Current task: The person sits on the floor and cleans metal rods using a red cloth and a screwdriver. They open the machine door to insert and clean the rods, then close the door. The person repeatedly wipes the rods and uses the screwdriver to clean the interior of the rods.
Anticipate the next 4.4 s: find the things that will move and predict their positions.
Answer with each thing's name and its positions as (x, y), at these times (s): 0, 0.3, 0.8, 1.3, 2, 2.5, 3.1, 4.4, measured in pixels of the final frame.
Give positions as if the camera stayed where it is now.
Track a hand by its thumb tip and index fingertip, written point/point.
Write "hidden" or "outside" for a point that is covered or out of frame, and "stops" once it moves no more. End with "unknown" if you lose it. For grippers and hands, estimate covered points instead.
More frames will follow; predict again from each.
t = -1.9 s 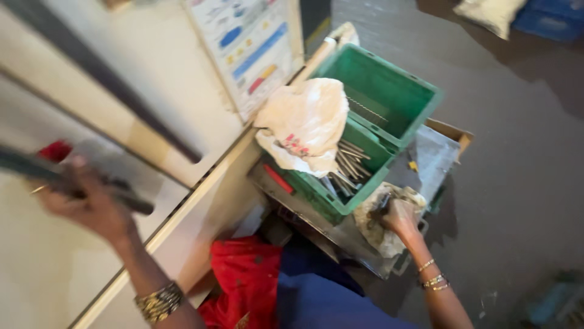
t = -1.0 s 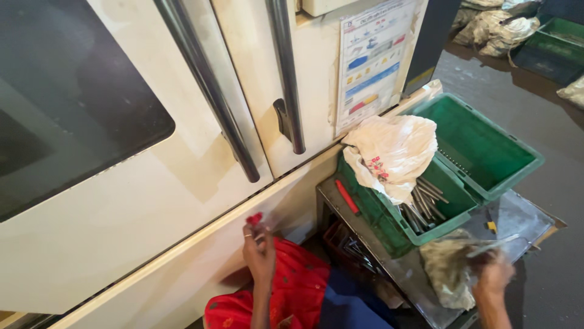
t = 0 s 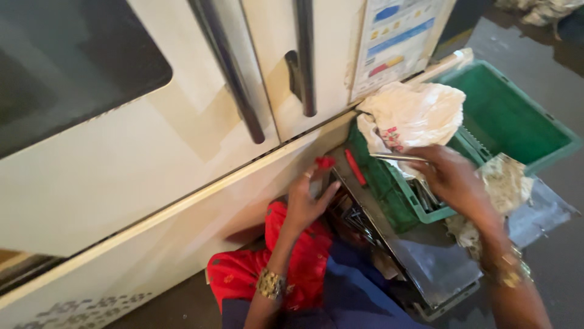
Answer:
short steel tube: (400, 157) (310, 158) (300, 157) (307, 142) (314, 153) stops
left hand: (335, 185)/(320, 166) (322, 164)/(307, 145) (300, 161)/(287, 152) (294, 166)/(270, 158) (315, 165)/(298, 155) (320, 163)/(298, 155) (321, 163)/(298, 161) (317, 167)/(304, 159)
right hand: (415, 166)/(412, 155) (330, 154)/(317, 149) (315, 157)/(307, 147) (323, 144)/(318, 135) (318, 157)/(309, 147) stops

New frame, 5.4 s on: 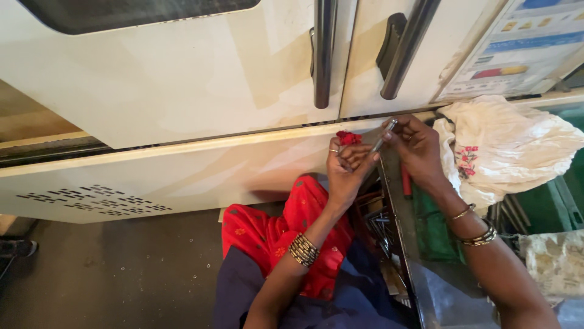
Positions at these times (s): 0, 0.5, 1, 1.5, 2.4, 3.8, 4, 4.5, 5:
short steel tube: (383, 137) (375, 144) (374, 146) (377, 139) (374, 145) (386, 136) (391, 133) (385, 137) (416, 119)
left hand: (374, 157)/(352, 141) (365, 157)/(357, 145) (363, 160)/(356, 149) (364, 155)/(353, 141) (362, 159)/(348, 141) (376, 156)/(353, 132) (373, 155)/(356, 141) (370, 157)/(355, 137) (365, 168)/(356, 151)
right hand: (386, 134)/(385, 125) (380, 144)/(377, 131) (379, 147)/(375, 133) (383, 138)/(373, 124) (377, 146)/(373, 133) (387, 136)/(387, 123) (395, 129)/(395, 117) (391, 135)/(390, 120) (428, 113)/(433, 98)

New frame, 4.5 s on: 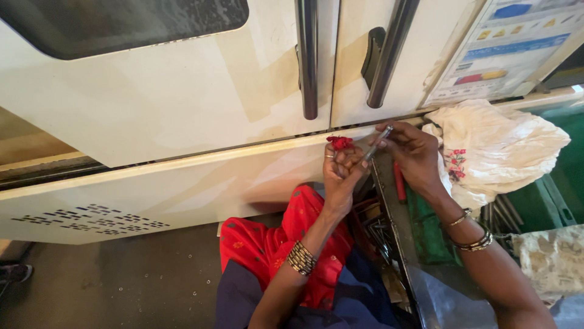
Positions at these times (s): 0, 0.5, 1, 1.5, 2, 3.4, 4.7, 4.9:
short steel tube: (377, 143) (406, 125) (387, 135) (385, 139) (381, 144) (286, 187) (264, 173) (264, 168)
red-handled screwdriver-like deburring tool: (400, 182) (400, 182) (400, 182) (400, 182) (400, 182) (382, 169) (246, 189) (252, 192)
left hand: (363, 164)/(347, 144) (360, 174)/(350, 157) (367, 170)/(345, 153) (362, 172)/(341, 156) (364, 170)/(341, 153) (295, 165)/(296, 173) (271, 168)/(274, 164) (267, 160)/(266, 156)
right hand: (382, 141)/(380, 127) (417, 119)/(420, 104) (401, 144)/(394, 135) (387, 146)/(391, 135) (377, 151)/(390, 140) (388, 178)/(395, 173) (310, 182)/(284, 165) (315, 188)/(286, 166)

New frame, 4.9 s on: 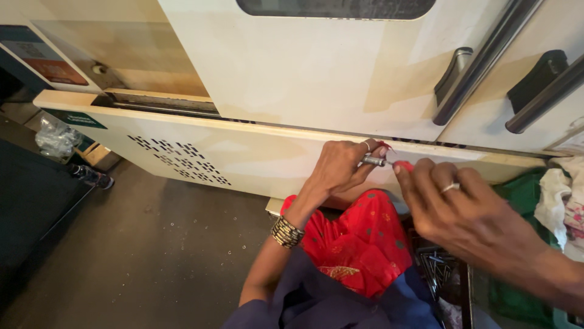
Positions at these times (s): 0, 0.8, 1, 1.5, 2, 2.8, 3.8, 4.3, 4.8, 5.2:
short steel tube: (373, 161) (358, 157) (360, 156) (359, 163) (351, 159) (360, 154) (347, 161) (351, 155) (365, 173) (359, 167)
red-handled screwdriver-like deburring tool: (427, 174) (443, 155) (431, 156) (436, 159) (445, 152) (432, 149) (443, 173) (440, 157) (451, 163) (451, 169)
left hand: (381, 154)/(379, 150) (375, 145)/(373, 149) (376, 146)/(373, 153) (373, 156)/(366, 156) (367, 149)/(367, 150) (366, 149)/(364, 140) (369, 152)/(366, 146) (371, 151)/(378, 141) (370, 178)/(380, 160) (376, 172)/(379, 163)
right hand: (435, 195)/(411, 165) (428, 174)/(398, 158) (420, 175)/(393, 154) (440, 171)/(394, 158) (456, 165)/(399, 152) (431, 155)/(386, 141) (431, 193)/(410, 155) (445, 188)/(394, 155) (458, 191)/(407, 163) (444, 194)/(405, 176)

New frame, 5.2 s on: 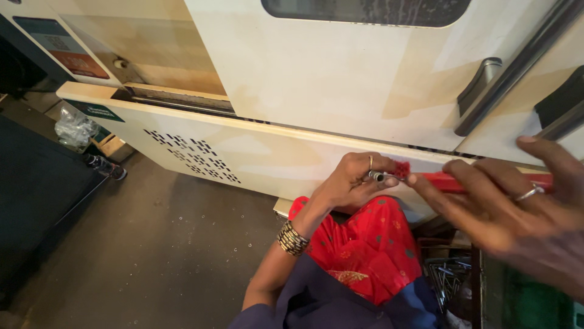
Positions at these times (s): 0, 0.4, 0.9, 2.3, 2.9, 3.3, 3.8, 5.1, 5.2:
short steel tube: (376, 175) (372, 174) (366, 171) (363, 163) (341, 164) (347, 164) (351, 158) (346, 166) (347, 167)
red-handled screwdriver-like deburring tool: (474, 183) (467, 180) (461, 173) (431, 156) (430, 171) (431, 145) (429, 149) (403, 194) (400, 193)
left hand: (393, 181)/(396, 172) (389, 176)/(393, 176) (384, 172)/(382, 179) (372, 169)/(374, 154) (351, 161)/(351, 164) (359, 168)/(358, 171) (358, 166)/(359, 172) (365, 159)/(360, 157) (365, 160)/(360, 156)
right hand: (464, 208)/(424, 187) (434, 200)/(411, 178) (433, 200)/(412, 172) (428, 166)/(390, 149) (442, 188)/(409, 159) (414, 174)/(380, 160) (407, 172)/(374, 146) (395, 191)/(379, 176) (390, 193)/(374, 176)

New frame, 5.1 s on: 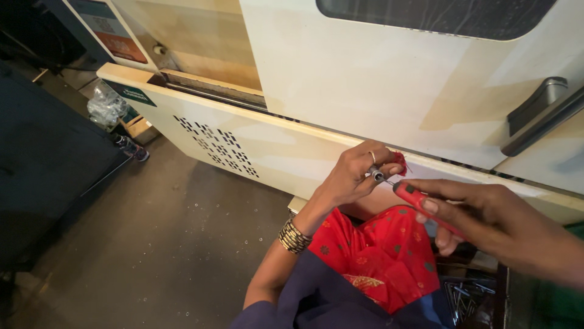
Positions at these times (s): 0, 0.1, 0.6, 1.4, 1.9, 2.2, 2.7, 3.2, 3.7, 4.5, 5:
short steel tube: (376, 174) (377, 175) (377, 188) (368, 169) (370, 169) (370, 166) (377, 165) (380, 166) (378, 171) (378, 178) (375, 176)
red-handled screwdriver-like deburring tool: (433, 208) (431, 208) (425, 221) (434, 206) (412, 198) (414, 190) (423, 183) (445, 183) (471, 174) (462, 147) (449, 156)
left hand: (398, 169)/(392, 166) (397, 170)/(392, 165) (400, 180)/(390, 175) (393, 158)/(383, 170) (395, 158)/(384, 167) (393, 157)/(381, 167) (395, 159)/(383, 170) (394, 162)/(383, 171) (393, 166)/(380, 173) (391, 175)/(388, 177) (392, 174)/(392, 177)
right hand: (427, 205)/(408, 188) (422, 206)/(404, 187) (422, 230)/(401, 195) (446, 225)/(423, 183) (423, 217)/(405, 182) (421, 213)/(408, 175) (431, 205)/(412, 167) (445, 197)/(411, 171) (445, 189)/(403, 161) (453, 177)/(393, 165) (442, 184)/(405, 177)

